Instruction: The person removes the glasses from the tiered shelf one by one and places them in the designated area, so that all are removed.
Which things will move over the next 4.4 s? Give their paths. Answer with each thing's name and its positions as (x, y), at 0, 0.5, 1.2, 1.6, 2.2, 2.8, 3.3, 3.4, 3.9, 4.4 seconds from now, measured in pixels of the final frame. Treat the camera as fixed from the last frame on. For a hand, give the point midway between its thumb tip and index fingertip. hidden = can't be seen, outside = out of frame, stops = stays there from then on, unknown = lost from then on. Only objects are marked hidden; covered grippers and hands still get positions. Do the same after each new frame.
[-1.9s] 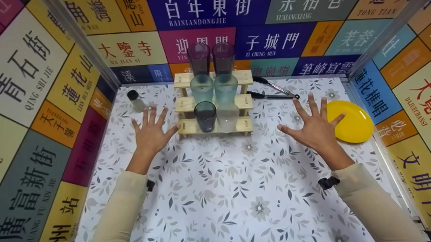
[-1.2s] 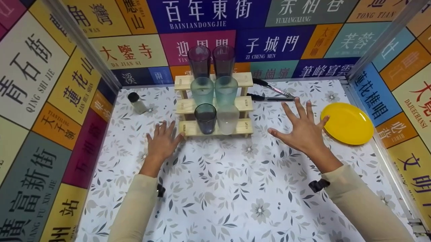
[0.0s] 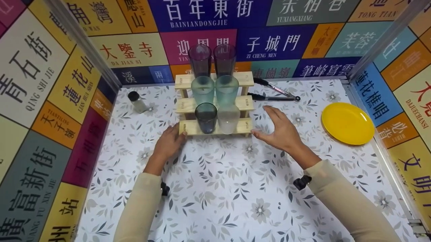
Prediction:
frosted white glass: (228, 118) (228, 118) (228, 118) (228, 117) (229, 117) (232, 119) (248, 116) (251, 116) (268, 111) (271, 112)
right hand: (262, 116) (249, 118) (237, 116) (232, 113) (230, 111) (234, 112) (250, 110) (254, 109) (270, 104) (273, 104)

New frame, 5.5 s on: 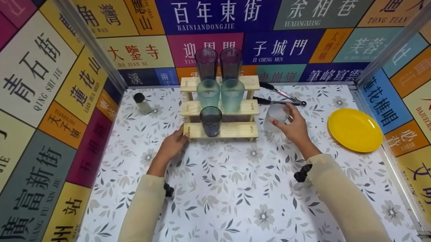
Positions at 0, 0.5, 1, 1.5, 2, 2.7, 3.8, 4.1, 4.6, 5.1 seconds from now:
right hand: (282, 108) (283, 103) (269, 104) (253, 109) (239, 114) (225, 117) (214, 113) (213, 113) (214, 114) (217, 114)

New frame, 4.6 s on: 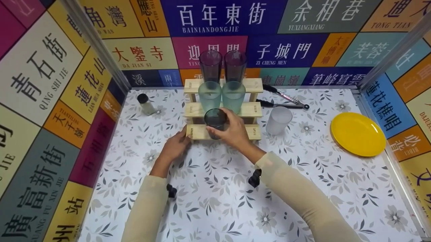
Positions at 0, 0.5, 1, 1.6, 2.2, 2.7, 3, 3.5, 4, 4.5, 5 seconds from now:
dark smoky blue glass: (215, 123) (219, 124) (229, 124) (242, 125) (260, 128) (276, 131) (286, 131) (299, 129) (302, 123) (300, 120) (300, 119)
right hand: (217, 115) (220, 116) (230, 117) (244, 118) (262, 121) (277, 124) (289, 125) (303, 121) (307, 113) (306, 110) (305, 109)

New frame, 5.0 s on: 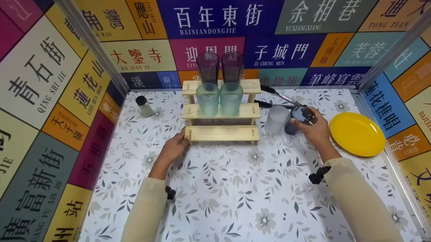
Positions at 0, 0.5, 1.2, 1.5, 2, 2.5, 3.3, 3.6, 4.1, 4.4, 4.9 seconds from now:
right hand: (304, 109) (304, 109) (306, 106) (298, 102) (277, 98) (253, 98) (236, 93) (234, 92) stops

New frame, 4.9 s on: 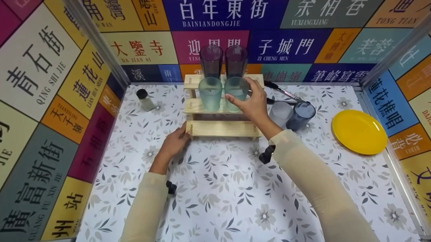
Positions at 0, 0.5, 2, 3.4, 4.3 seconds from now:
frosted teal glass: (236, 93) (246, 92) (285, 95) (328, 96) (331, 106)
right hand: (238, 84) (247, 83) (288, 86) (334, 84) (337, 96)

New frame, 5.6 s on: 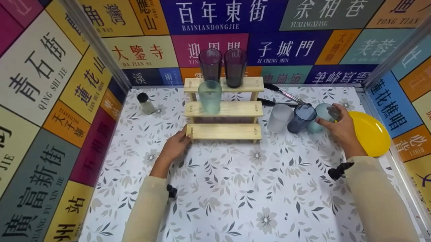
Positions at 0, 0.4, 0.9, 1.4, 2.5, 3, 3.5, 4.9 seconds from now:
right hand: (327, 107) (333, 102) (312, 97) (282, 97) (230, 100) (221, 97) (216, 93) (212, 88)

